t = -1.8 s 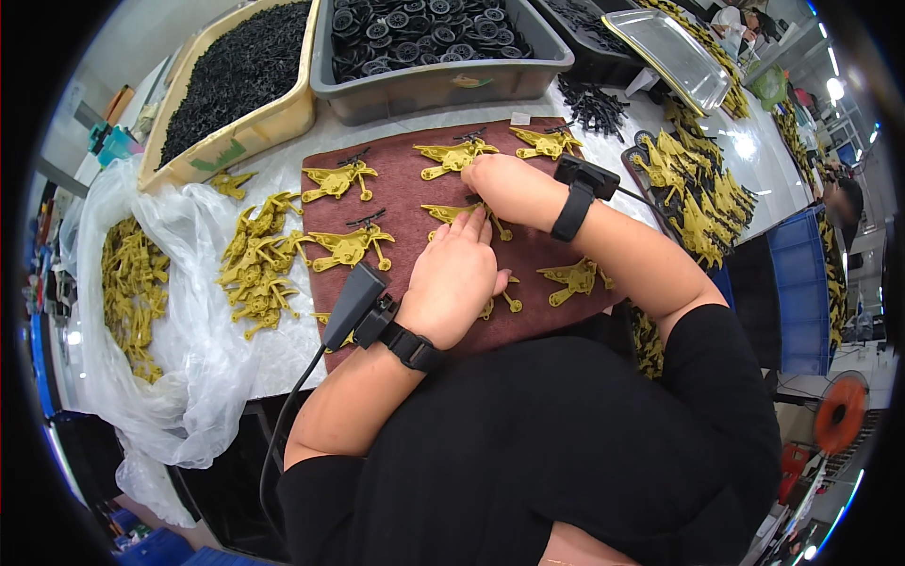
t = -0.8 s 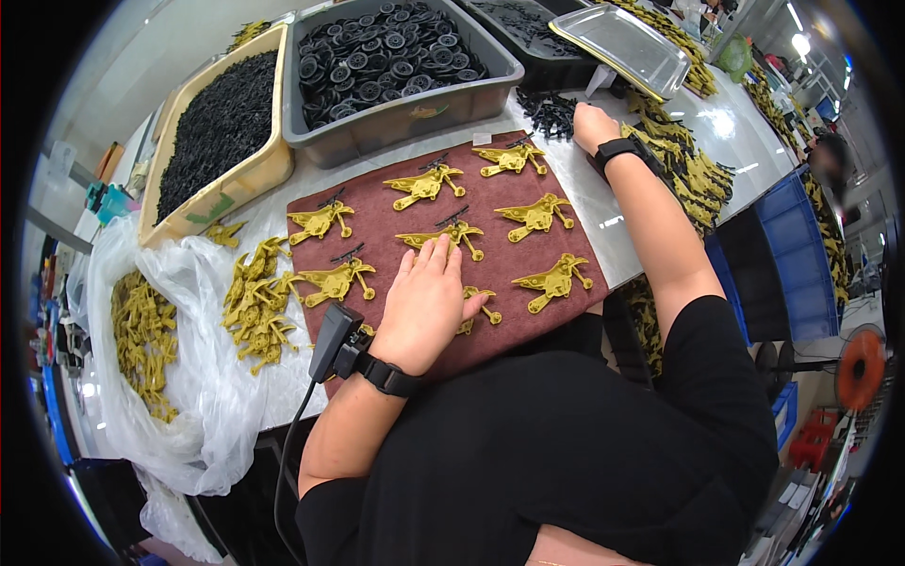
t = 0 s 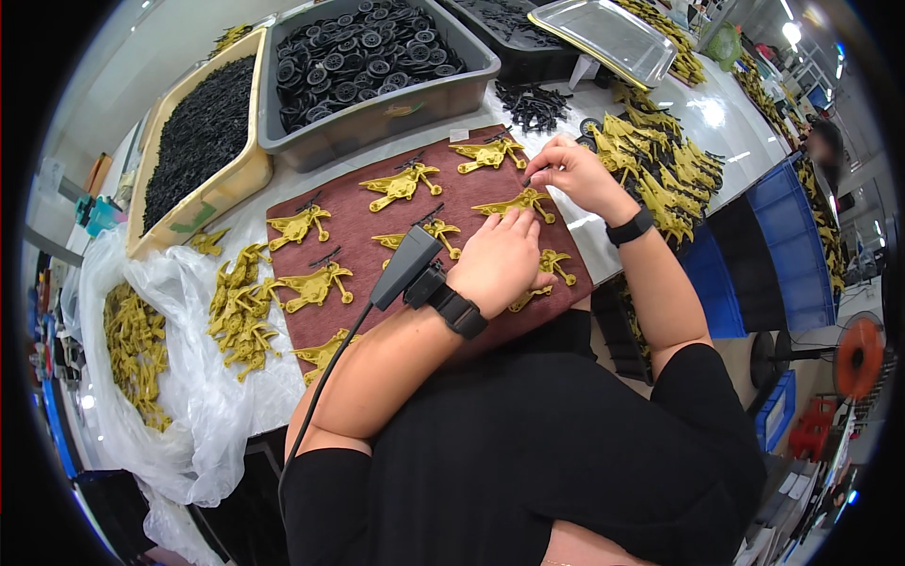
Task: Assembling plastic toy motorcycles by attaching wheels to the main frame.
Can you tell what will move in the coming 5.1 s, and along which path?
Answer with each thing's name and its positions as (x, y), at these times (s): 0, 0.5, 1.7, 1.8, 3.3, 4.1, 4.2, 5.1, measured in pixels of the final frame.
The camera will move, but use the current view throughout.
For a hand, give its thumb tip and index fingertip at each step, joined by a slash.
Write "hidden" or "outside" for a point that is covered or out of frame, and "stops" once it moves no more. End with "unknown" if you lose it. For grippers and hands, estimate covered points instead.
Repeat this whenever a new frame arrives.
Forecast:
black toy handlebar: (532, 178) (522, 187) (520, 189) (510, 183) stops
black toy handlebar: hidden hidden hidden hidden (557, 149) (569, 228) (569, 235) (536, 250)
left hand: (545, 279)/(531, 222) (536, 282)/(527, 226) (531, 276)/(523, 224) (530, 276)/(521, 224) (520, 347)/(513, 286) (542, 345)/(545, 288) (541, 339)/(547, 282) (540, 328)/(544, 277)
right hand: (533, 180)/(529, 172) (529, 186)/(524, 181) (527, 175)/(520, 174) (531, 166)/(525, 164) (545, 138)/(566, 139) (570, 231)/(554, 222) (570, 235)/(554, 227) (541, 245)/(542, 243)

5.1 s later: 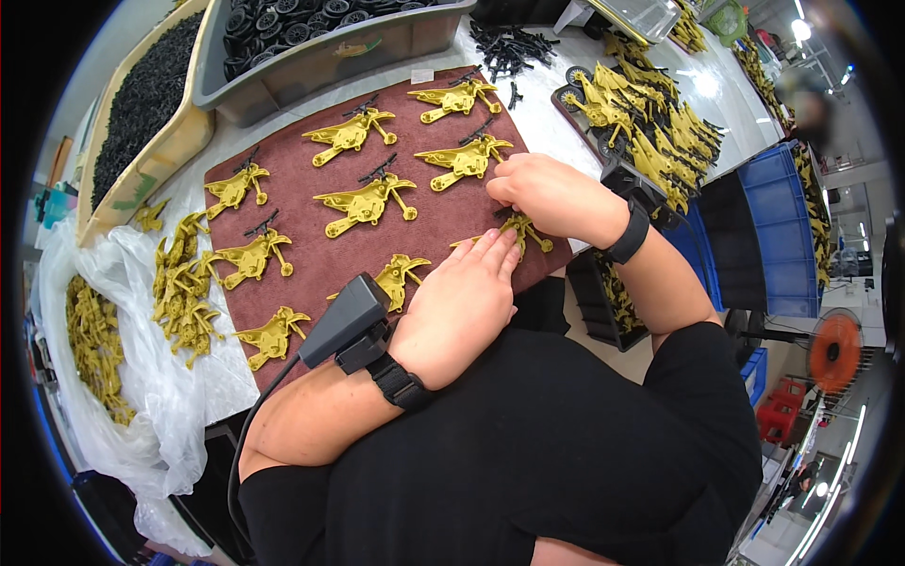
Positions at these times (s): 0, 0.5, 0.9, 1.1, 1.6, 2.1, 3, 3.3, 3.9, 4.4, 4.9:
black toy handlebar: (513, 95) (513, 95) (526, 96) (495, 105) (432, 228) (401, 255) (389, 259) (385, 263) (389, 256) stops
left hand: (508, 302)/(514, 244) (501, 305)/(512, 248) (422, 348)/(408, 284) (416, 357)/(402, 297) (412, 358)/(398, 299) (409, 356)/(398, 298) (406, 349)/(401, 296) (406, 345)/(401, 294) (384, 363)/(378, 308) (304, 369)/(285, 325) (306, 378)/(288, 335)
right hand: (512, 204)/(513, 203) (530, 142)/(517, 137) (532, 92)/(525, 86) (503, 118)/(494, 108) (442, 236)/(443, 215) (419, 252)/(407, 244) (408, 247)/(402, 244) (406, 251)/(399, 246) (517, 67)/(504, 62) (523, 60)/(525, 55) (514, 79)/(510, 75)

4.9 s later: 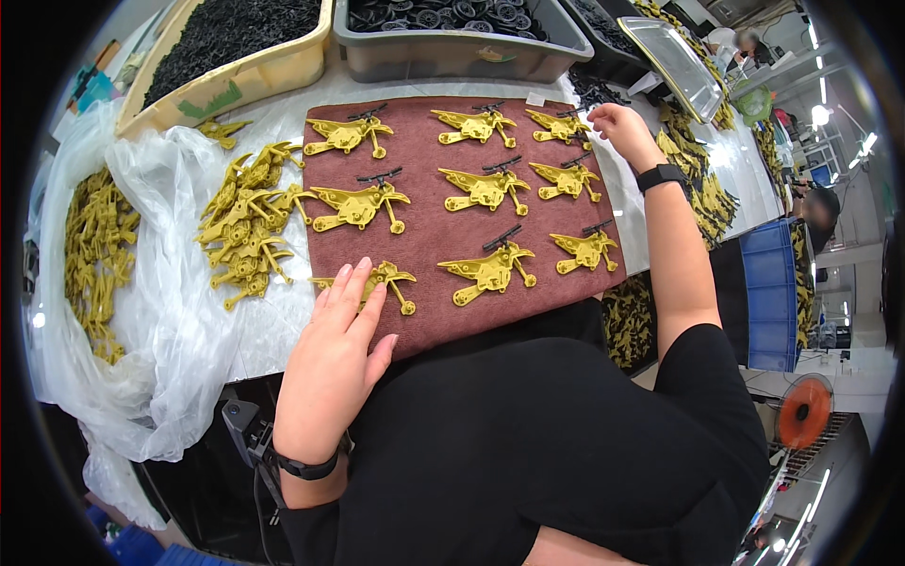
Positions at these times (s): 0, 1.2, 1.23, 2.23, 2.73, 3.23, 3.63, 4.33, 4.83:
black toy handlebar: (591, 123) (377, 258) (377, 259) (370, 269) (379, 256) stops
handful of black toy wheels: hidden hidden hidden hidden hidden hidden hidden (405, 41) (395, 11)
left hand: (383, 343)/(381, 292) (403, 349)/(390, 299) (404, 349)/(391, 299) (401, 347)/(385, 299) (381, 32)/(367, 32) (412, 73)/(402, 36) (409, 67)/(398, 41) (400, 62)/(410, 42) (403, 22)/(405, 7)
right hand: (595, 124)/(591, 120) (396, 255)/(394, 246) (397, 255)/(395, 247) (397, 263)/(392, 261) (516, 229)/(504, 214) (607, 217)/(604, 204) (592, 206)/(589, 190) (597, 211)/(594, 194) (594, 173)/(590, 158)

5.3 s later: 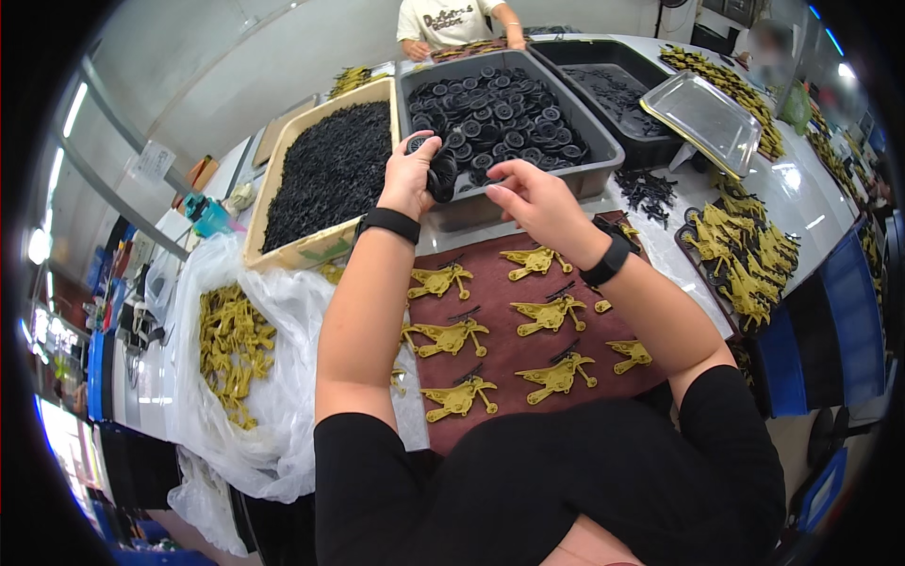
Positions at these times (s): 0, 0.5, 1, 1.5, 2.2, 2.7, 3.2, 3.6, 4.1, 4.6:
handful of black toy wheels: (437, 170) (397, 284) (367, 296) (371, 303) (402, 309) (394, 300) (406, 301) (438, 302) (447, 300) (467, 276)
black spoked toy wheel: hidden (401, 267) (418, 283) (417, 287) hidden hidden hidden hidden hidden (406, 291)
black spoked toy wheel: hidden hidden hidden hidden (416, 270) (451, 250) (470, 288) (469, 296) hidden hidden
black spoked toy wheel: hidden hidden hidden hidden hidden hidden hidden (452, 267) (515, 270) (514, 270)
left hand: (436, 140)/(431, 133) (384, 239)/(397, 243) (350, 261)/(357, 258) (359, 267)/(364, 260) (398, 272)/(414, 256) (382, 267)/(400, 249) (395, 265)/(417, 251) (433, 264)/(450, 249) (446, 260)/(464, 249) (462, 239)/(470, 241)
right hand: (491, 193)/(490, 179) (396, 253)/(389, 244) (418, 275)/(419, 266) (413, 274)/(415, 266) (424, 260)/(422, 260) (457, 242)/(457, 242) (469, 275)/(472, 267) (463, 258)/(461, 249) (515, 262)/(520, 254) (489, 284)/(495, 267)

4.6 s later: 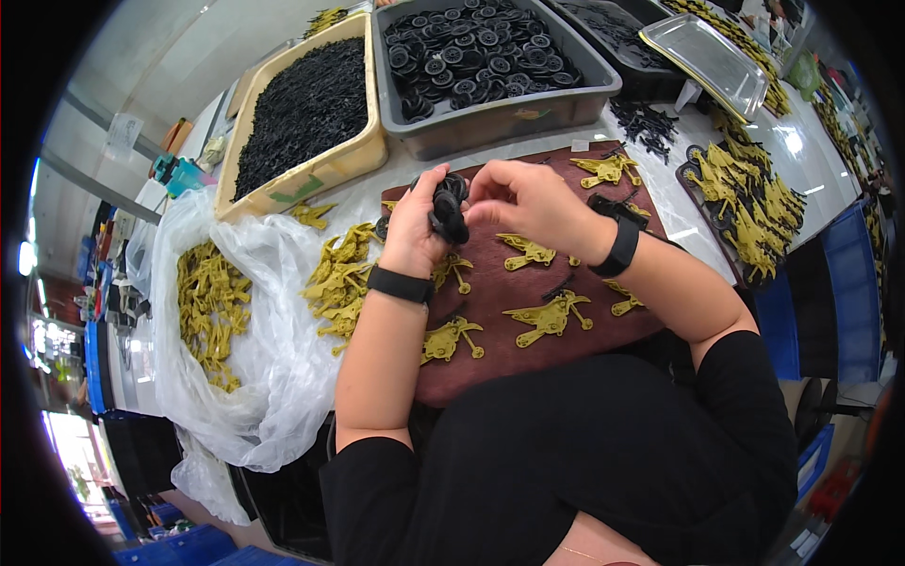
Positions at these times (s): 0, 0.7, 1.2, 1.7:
handful of black toy wheels: (450, 207) (469, 186) (501, 186) (521, 174)
left hand: (443, 166)/(452, 169) (467, 146)/(471, 157) (500, 142)/(500, 151) (523, 136)/(523, 145)
right hand: (472, 212)/(480, 194) (562, 167)/(560, 159) (544, 173)/(555, 164) (588, 159)/(585, 154)

